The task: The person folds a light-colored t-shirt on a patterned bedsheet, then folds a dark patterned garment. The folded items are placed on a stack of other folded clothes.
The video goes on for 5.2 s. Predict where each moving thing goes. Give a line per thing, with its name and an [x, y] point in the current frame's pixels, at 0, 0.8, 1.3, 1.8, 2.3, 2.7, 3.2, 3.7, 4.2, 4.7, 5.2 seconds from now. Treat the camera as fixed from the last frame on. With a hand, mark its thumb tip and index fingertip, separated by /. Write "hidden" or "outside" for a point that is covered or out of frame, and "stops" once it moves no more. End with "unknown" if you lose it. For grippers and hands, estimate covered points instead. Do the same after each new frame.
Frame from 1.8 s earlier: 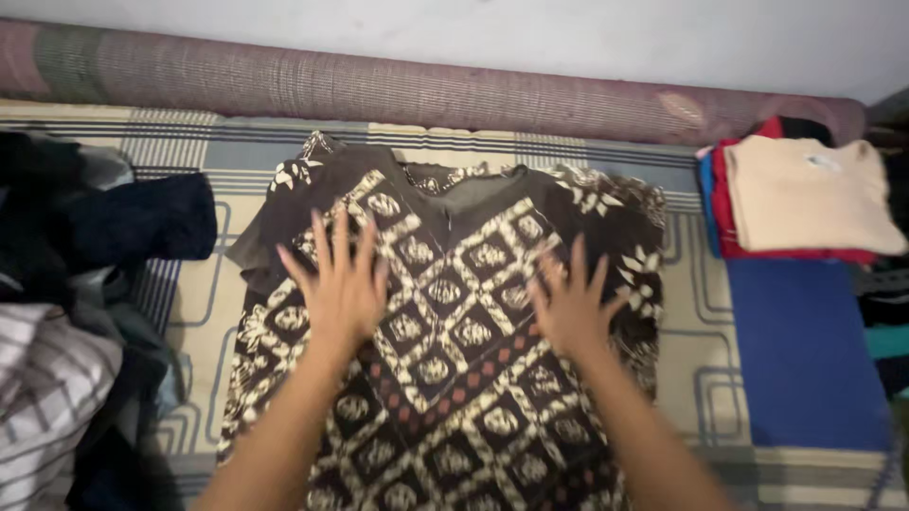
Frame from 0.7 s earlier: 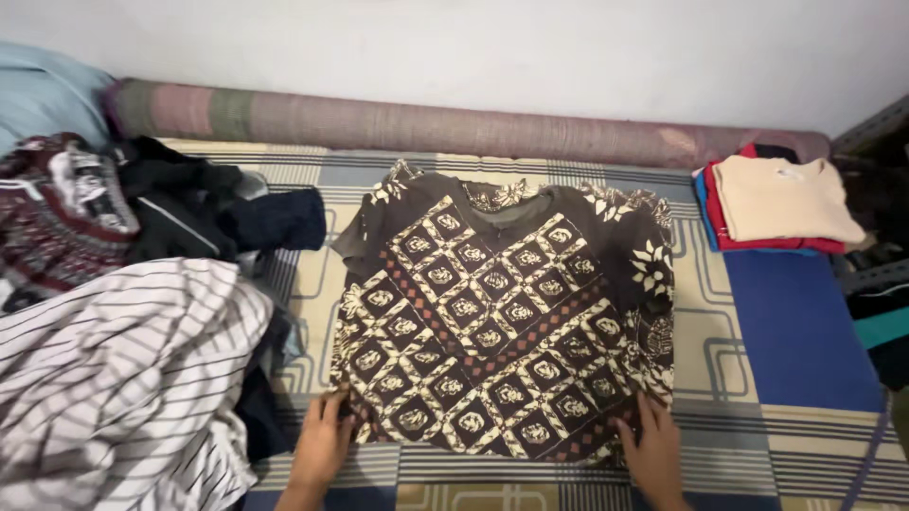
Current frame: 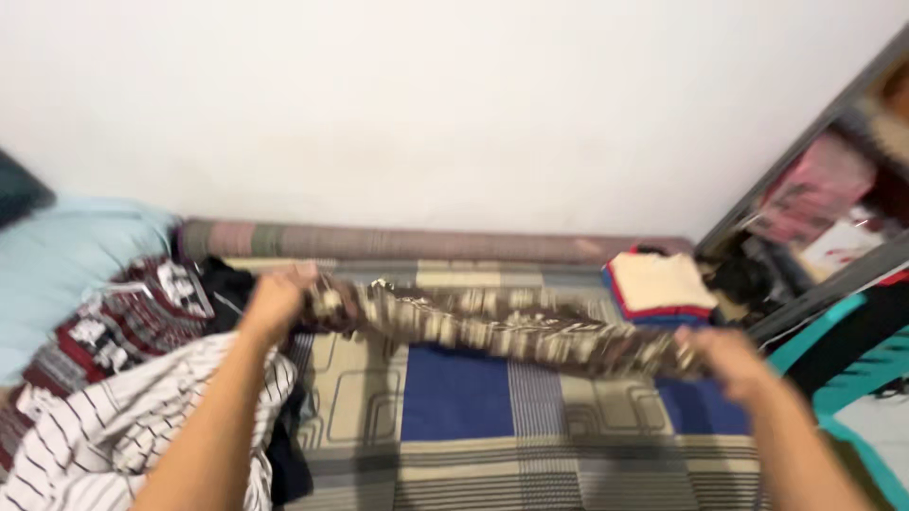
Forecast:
brown batik patterned dress: [497, 329] [520, 336] [500, 341] [494, 337] [485, 306] [500, 295] [531, 327] [567, 282] [584, 434] [635, 386] [615, 325]
left hand: [314, 267]/[316, 276] [202, 62]/[178, 30] [202, 51]/[177, 24] [242, 102]/[221, 78] [202, 116]/[222, 118] [216, 114]/[211, 108] [231, 158]/[240, 143] [266, 59]/[284, 89] [641, 301]/[610, 66] [495, 367]/[521, 332] [477, 323]/[478, 283]
right hand: [681, 332]/[679, 345] [886, 218]/[887, 216] [802, 297]/[796, 300] [764, 341]/[756, 337] [815, 236]/[803, 240] [891, 199]/[875, 204] outside outside [614, 219]/[606, 147] outside outside/[885, 97]

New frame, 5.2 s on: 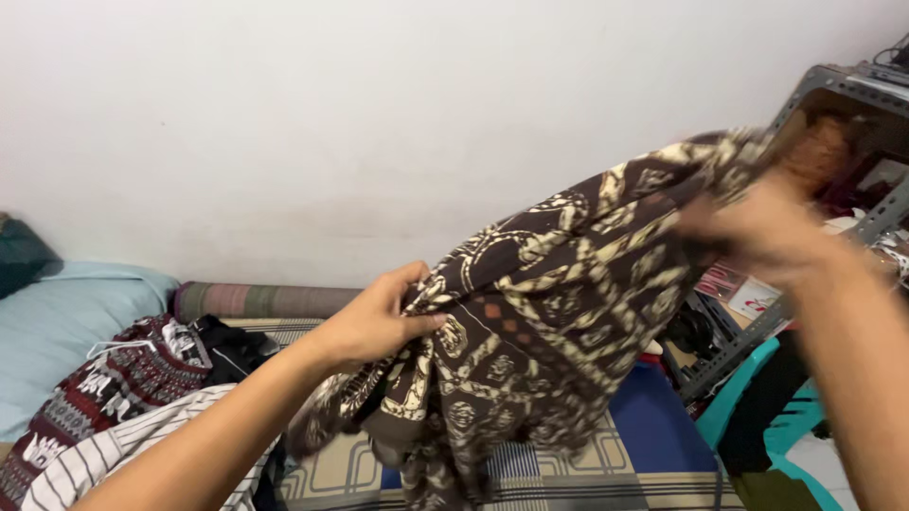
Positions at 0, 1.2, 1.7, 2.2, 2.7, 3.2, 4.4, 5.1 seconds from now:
brown batik patterned dress: [533, 326] [481, 360] [459, 338] [422, 346] [452, 417] [399, 374] [461, 342] [405, 369]
left hand: [443, 326]/[443, 304] [399, 115]/[392, 118] [314, 101]/[304, 107] [212, 165]/[215, 171] [276, 398]/[286, 366] [222, 476]/[217, 452] [288, 386]/[312, 379] [461, 412]/[467, 410]
right hand: [669, 219]/[661, 185] [556, 406]/[554, 395] [630, 342]/[638, 331] [727, 305]/[722, 291] [629, 225]/[632, 222] [486, 174]/[477, 181] [503, 167]/[496, 148] [466, 243]/[458, 232]

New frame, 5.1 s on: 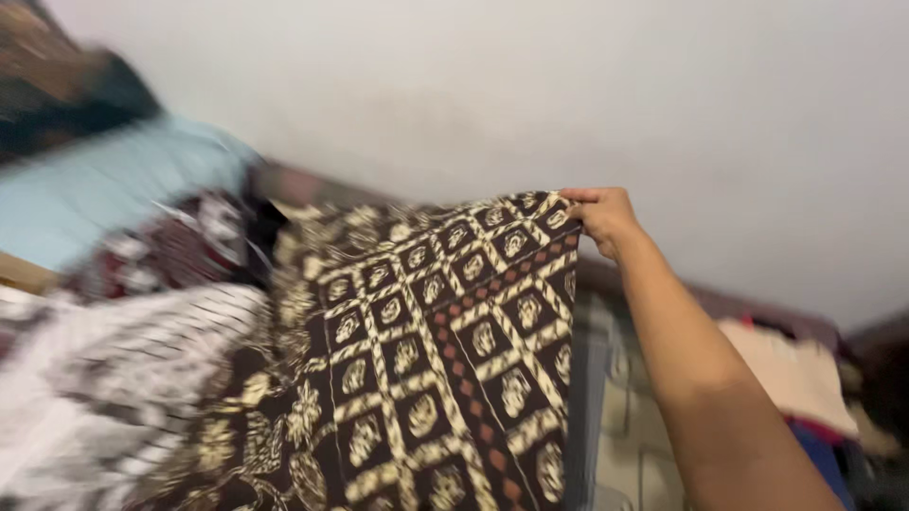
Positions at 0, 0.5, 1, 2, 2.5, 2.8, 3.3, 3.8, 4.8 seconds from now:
brown batik patterned dress: [412, 369] [505, 363] [500, 364] [507, 406] [499, 415] [499, 395] [509, 347] [510, 349] [491, 399]
left hand: [458, 465]/[478, 456] [610, 439]/[624, 432] [519, 353]/[515, 326] [476, 462]/[486, 424] outside [407, 463]/[405, 465] [428, 358]/[423, 375] [446, 353]/[412, 337] [377, 485]/[347, 429]
right hand: [568, 213]/[561, 196] [652, 325]/[650, 308] [623, 319]/[626, 318] outside/[595, 502] outside outside [633, 441]/[622, 452] [631, 448]/[628, 453] outside

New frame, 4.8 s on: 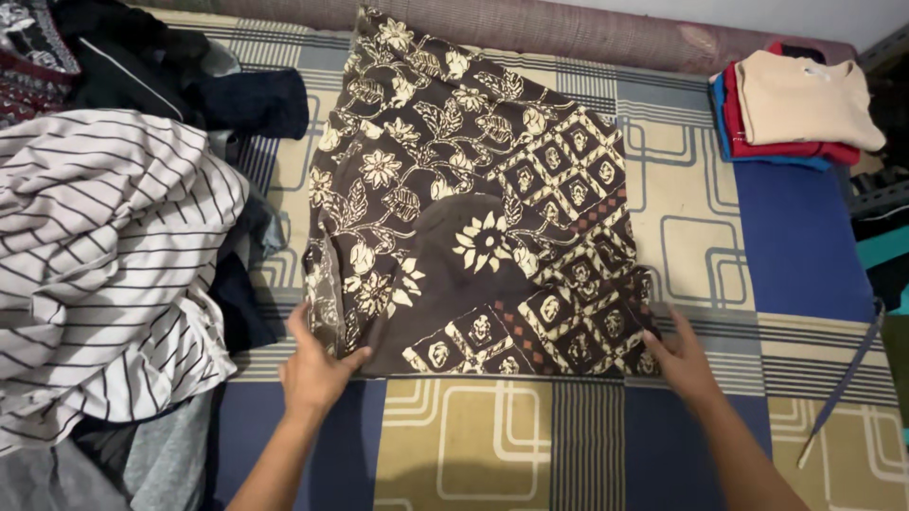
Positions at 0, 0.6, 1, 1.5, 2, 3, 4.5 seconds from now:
brown batik patterned dress: [476, 227] [479, 245] [472, 248] [467, 237] [464, 243] [465, 231] [470, 221]
left hand: [363, 354]/[303, 305] [325, 371]/[325, 355] [412, 367]/[419, 331] [298, 376]/[267, 375] [286, 380]/[294, 375] [434, 323]/[415, 283] [437, 322]/[413, 284]
right hand: [646, 337]/[667, 307] [665, 368]/[651, 338] [531, 344]/[528, 328] [430, 338]/[426, 295] [429, 339]/[425, 296] [460, 219]/[461, 211] [480, 195]/[483, 191]

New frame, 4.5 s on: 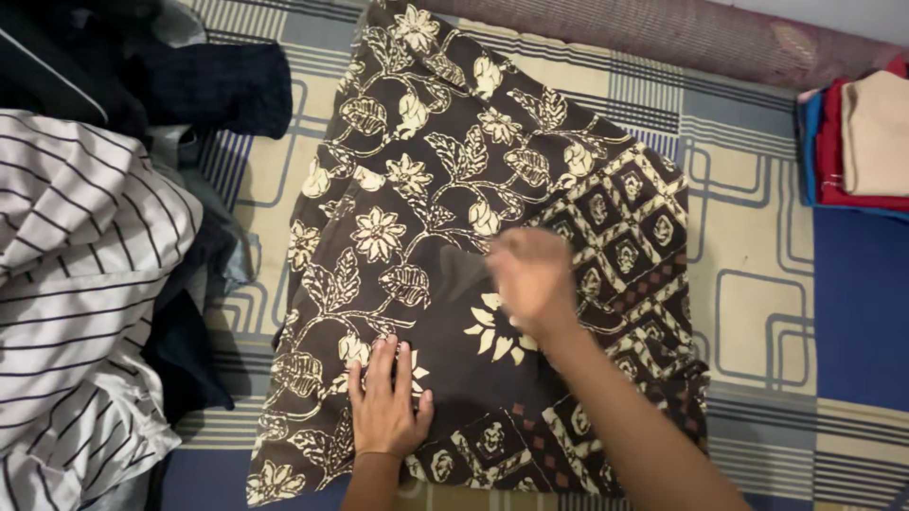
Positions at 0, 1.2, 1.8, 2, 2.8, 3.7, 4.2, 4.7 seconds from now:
brown batik patterned dress: [480, 277] [475, 283] [475, 283] [475, 283] [474, 291] [477, 298] [473, 293] [478, 288]
left hand: [426, 391]/[402, 344] [425, 388]/[410, 341] [419, 388]/[405, 342] [451, 407]/[434, 358] [444, 279]/[423, 274] [404, 374]/[411, 371] [388, 478]/[389, 464] [397, 392]/[406, 372]
right hand: [497, 255]/[500, 246] [492, 293]/[524, 245] [671, 360]/[705, 328] [472, 435]/[491, 391] [523, 300]/[528, 302] [562, 403]/[565, 373] [553, 457]/[554, 445] [526, 416]/[527, 388]

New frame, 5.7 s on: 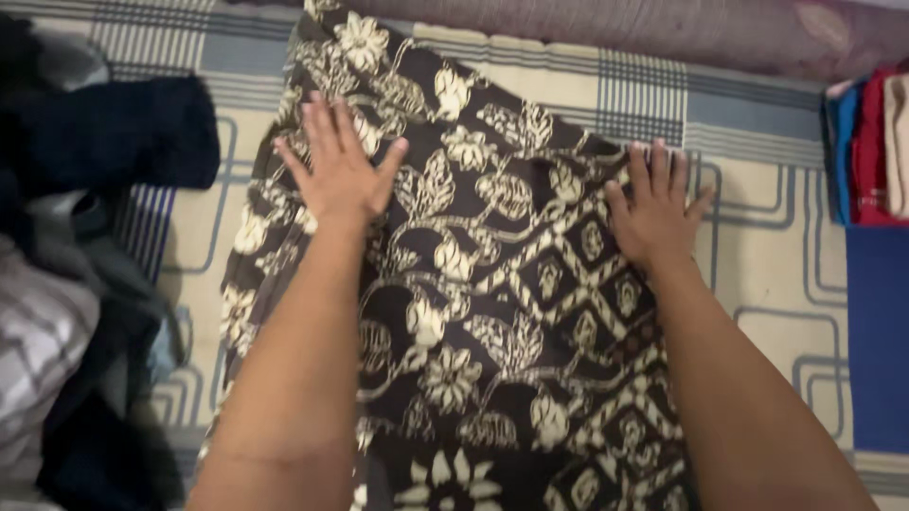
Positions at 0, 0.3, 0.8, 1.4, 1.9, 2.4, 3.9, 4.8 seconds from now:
brown batik patterned dress: [454, 305] [454, 305] [488, 311] [487, 341] [476, 354] [468, 347] [465, 458] [473, 495]
left hand: [406, 143]/[338, 97] [396, 111]/[310, 68] [369, 146]/[348, 122] [337, 197]/[341, 149] [455, 216]/[468, 158] [422, 222]/[430, 184] outside [491, 466]/[493, 413]
right hand: [612, 185]/[639, 146] [604, 190]/[631, 150] [628, 214]/[649, 185] [670, 224]/[706, 182] [599, 263]/[609, 221] [586, 271]/[596, 231] outside [547, 434]/[549, 403]

